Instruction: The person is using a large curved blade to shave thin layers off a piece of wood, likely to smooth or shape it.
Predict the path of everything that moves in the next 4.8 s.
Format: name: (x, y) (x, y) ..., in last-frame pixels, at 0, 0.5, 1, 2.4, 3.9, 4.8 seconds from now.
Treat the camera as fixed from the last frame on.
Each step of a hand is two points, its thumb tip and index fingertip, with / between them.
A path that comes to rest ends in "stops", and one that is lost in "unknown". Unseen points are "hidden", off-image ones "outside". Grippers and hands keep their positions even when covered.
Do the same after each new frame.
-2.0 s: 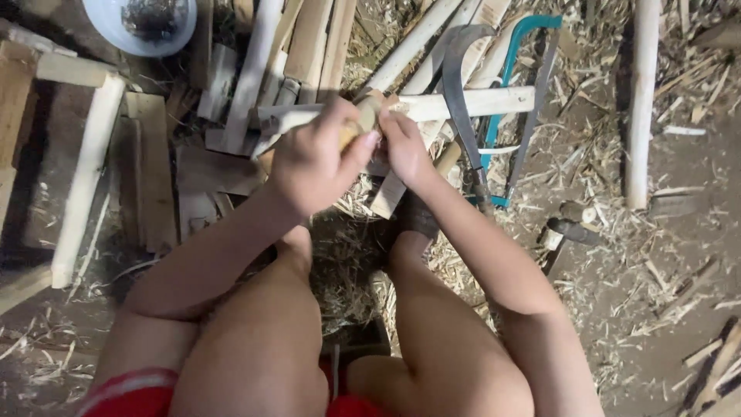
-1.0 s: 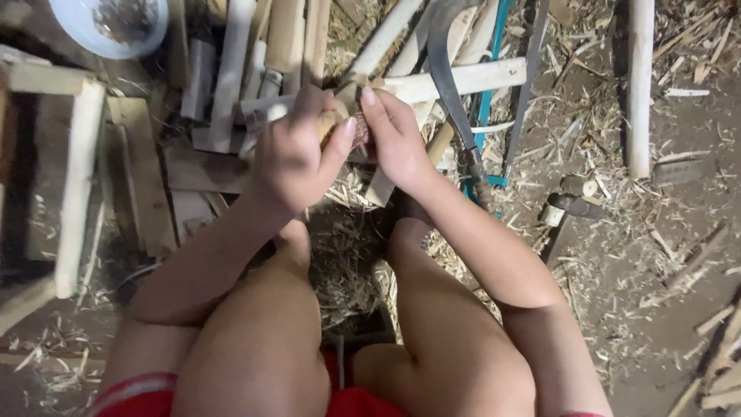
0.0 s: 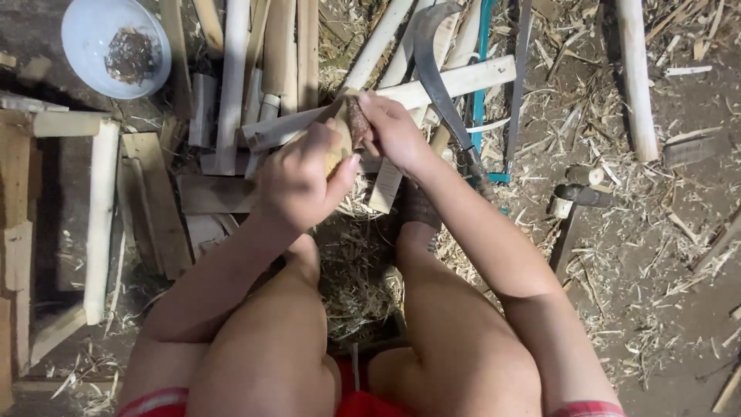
pale round wooden stick: (337, 139) (330, 128) (327, 124) (328, 128) (336, 105) (310, 76)
piece of sandpaper: (353, 118) (351, 131) (349, 125) (368, 125) (361, 106) (342, 89)
left hand: (354, 158)/(335, 142) (341, 139)/(324, 125) (332, 139)/(314, 126) (323, 137)/(311, 129) (338, 115)/(320, 100) (299, 41)/(291, 54)
right hand: (366, 98)/(361, 123) (355, 120)/(351, 141) (355, 110)/(345, 128) (398, 96)/(355, 95) (327, 161)/(350, 85) (335, 131)/(333, 89)

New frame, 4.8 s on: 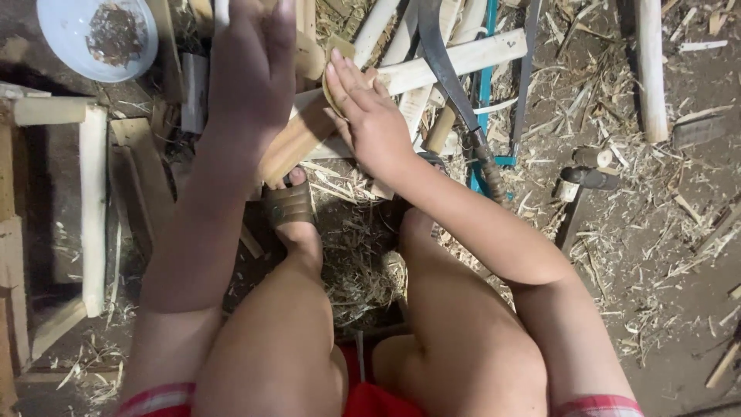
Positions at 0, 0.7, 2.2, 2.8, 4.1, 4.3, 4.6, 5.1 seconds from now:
pale round wooden stick: (301, 53) hidden (316, 70) (317, 74) (342, 128) (341, 133) (311, 113) (303, 114)
piece of sandpaper: (337, 67) (352, 63) (351, 68) (363, 58) (331, 80) (351, 83) (356, 82) (356, 92)
left hand: (287, 13)/(279, 29) (312, 26)/(294, 6) (317, 39)/(303, 29) (304, 36)/(299, 48) (371, 134)/(337, 106) (373, 157)/(340, 124) (309, 137)/(297, 105) (301, 118)/(282, 100)
right hand: (330, 114)/(328, 68) (338, 120)/(332, 66) (343, 122)/(324, 82) (354, 110)/(349, 64) (360, 82)/(357, 110) (379, 73)/(367, 100) (364, 93)/(372, 118) (349, 108)/(363, 123)

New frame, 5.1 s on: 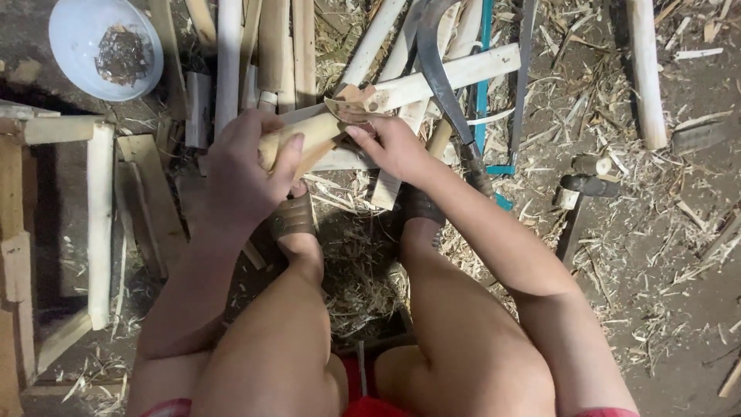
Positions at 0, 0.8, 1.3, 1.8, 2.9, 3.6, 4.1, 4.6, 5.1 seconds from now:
pale round wooden stick: (301, 137) (314, 139) (319, 139) (305, 151) (313, 154) (331, 146) (266, 139) (183, 84) (191, 103)
piece of sandpaper: (352, 114) (391, 101) (306, 136) (337, 106) (310, 132) (388, 99) (443, 108) (483, 119) (503, 129)
left hand: (299, 141)/(280, 124) (293, 173)/(291, 160) (297, 181)/(292, 177) (298, 184)/(289, 186) (296, 188)/(293, 185) (309, 185)/(304, 181) (196, 143)/(196, 151) (130, 146)/(153, 147) (167, 162)/(171, 164)
right hand: (346, 129)/(359, 143) (388, 111)/(400, 128) (317, 155)/(309, 149) (342, 134)/(343, 127) (330, 151)/(331, 158) (387, 116)/(391, 114) (453, 111)/(455, 111) (498, 111)/(497, 119) (532, 115)/(524, 123)

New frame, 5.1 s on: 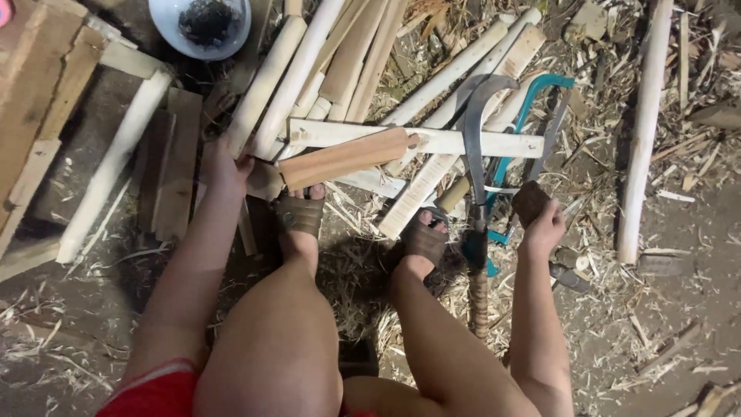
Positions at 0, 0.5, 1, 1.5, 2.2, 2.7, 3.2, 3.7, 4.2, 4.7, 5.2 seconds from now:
reddish-brown wooden slat: (344, 159) (360, 153) (369, 149) (389, 129) (385, 134) (394, 133) stops
large curved blade with wooden handle: (476, 171) (476, 171) (476, 171) (484, 176) (451, 158) (446, 158) (468, 149) (443, 152) (443, 153) (446, 160) (482, 137)
left hand: (224, 132)/(223, 134) (329, 168)/(321, 154) (344, 178)/(343, 144) (363, 149)/(347, 143) (364, 148)/(353, 143) (372, 139)/(361, 138) (379, 138)/(365, 139) (376, 137)/(364, 139) (371, 151)/(360, 146) (373, 139)/(360, 139) (376, 141)/(363, 140)
right hand: (560, 199)/(548, 204) (534, 214)/(527, 208) (477, 215)/(500, 211) (482, 212)/(498, 217) (458, 195)/(456, 207) (453, 193)/(451, 203) (472, 186)/(472, 194) (448, 186)/(450, 199) (449, 184)/(458, 195) (450, 190)/(453, 200) (479, 164)/(479, 173)

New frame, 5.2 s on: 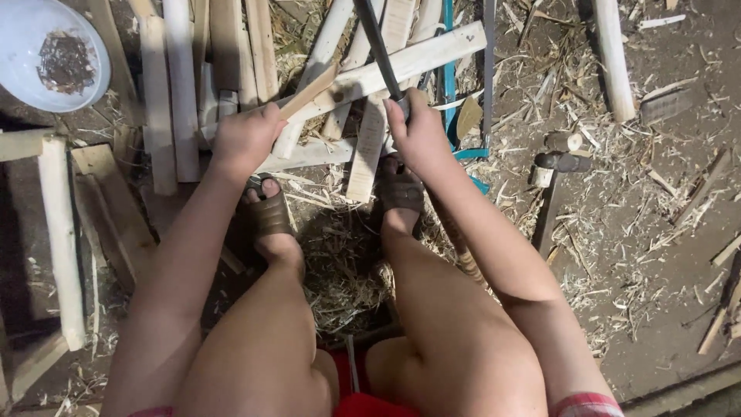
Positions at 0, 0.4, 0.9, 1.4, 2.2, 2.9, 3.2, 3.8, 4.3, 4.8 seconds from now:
large curved blade with wooden handle: (386, 67) (369, 105) (377, 79) (361, 104) (363, 102) (363, 105) (362, 105) (372, 95) (360, 102) (359, 103)
left hand: (282, 119)/(264, 125) (276, 113)/(262, 122) (277, 112)/(258, 118) (278, 114)/(258, 129) (278, 112)/(259, 128) (280, 119)/(257, 130) (283, 134)/(262, 133) stops
right hand: (385, 103)/(396, 110) (380, 133)/(386, 144) (383, 115)/(392, 122) (372, 135)/(385, 140) (373, 134)/(383, 140) (379, 132)/(381, 153) (371, 136)/(382, 142) (376, 122)/(390, 122) (371, 132)/(385, 135) (369, 136)/(382, 139)

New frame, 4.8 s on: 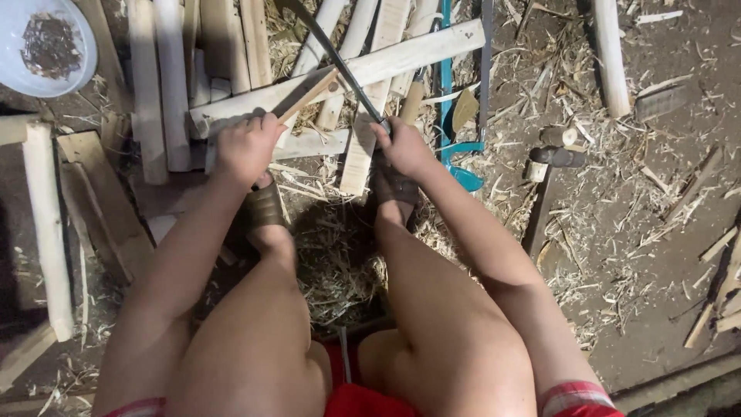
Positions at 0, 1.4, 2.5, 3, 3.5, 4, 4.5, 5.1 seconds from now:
reddish-brown wooden slat: (301, 97) (301, 89) (302, 91) (302, 101) (304, 103) (306, 91) (299, 81) (287, 86)
left hand: (283, 123)/(265, 128) (286, 114)/(268, 118) (290, 123)/(270, 123) (291, 126)/(269, 131) (290, 129)/(268, 130) (299, 130)/(281, 127) (281, 104)/(262, 113) (272, 112)/(253, 116)
right hand: (370, 128)/(384, 132) (370, 120)/(389, 128) (372, 106)/(388, 113) (367, 122)/(379, 130) (371, 124)/(382, 132) (374, 109)/(395, 112) (379, 111)/(396, 112) (395, 134)/(415, 126)

